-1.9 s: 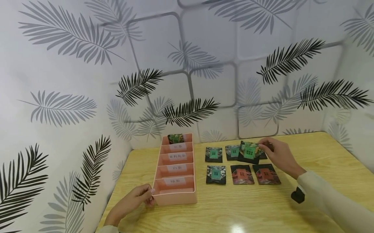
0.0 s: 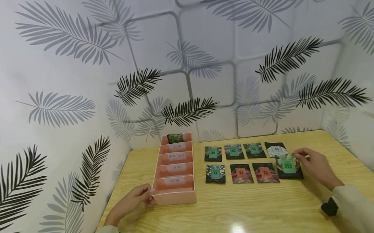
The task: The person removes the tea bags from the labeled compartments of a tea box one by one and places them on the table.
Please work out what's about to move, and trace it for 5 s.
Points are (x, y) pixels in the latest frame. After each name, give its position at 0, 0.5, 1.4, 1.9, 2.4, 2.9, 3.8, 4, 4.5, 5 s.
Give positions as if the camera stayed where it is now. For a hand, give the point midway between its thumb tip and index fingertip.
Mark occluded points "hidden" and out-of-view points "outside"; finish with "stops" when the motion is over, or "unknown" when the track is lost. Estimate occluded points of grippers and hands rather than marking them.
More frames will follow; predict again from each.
right hand: (286, 151) (286, 154) (287, 154) (278, 150) (269, 148) (262, 146) (247, 142) (243, 142) (234, 141) (224, 140)

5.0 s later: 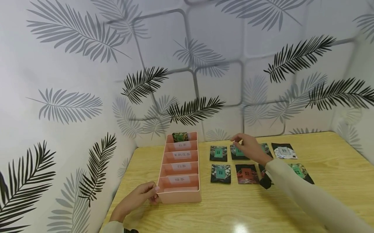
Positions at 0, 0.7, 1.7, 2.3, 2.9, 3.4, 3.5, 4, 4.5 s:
right hand: (229, 140) (213, 138) (198, 136) (191, 134) (188, 130) (184, 133) (184, 134) (185, 131) (187, 128)

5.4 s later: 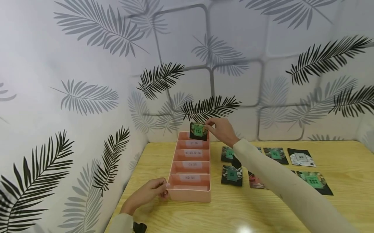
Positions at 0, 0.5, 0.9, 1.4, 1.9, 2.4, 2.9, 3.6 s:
green and black tea bag: (199, 131) (204, 133) (207, 135) (214, 139) (221, 146) (224, 156) (225, 169) (233, 186)
right hand: (204, 125) (210, 126) (214, 129) (221, 132) (227, 138) (231, 147) (232, 158) (238, 173)

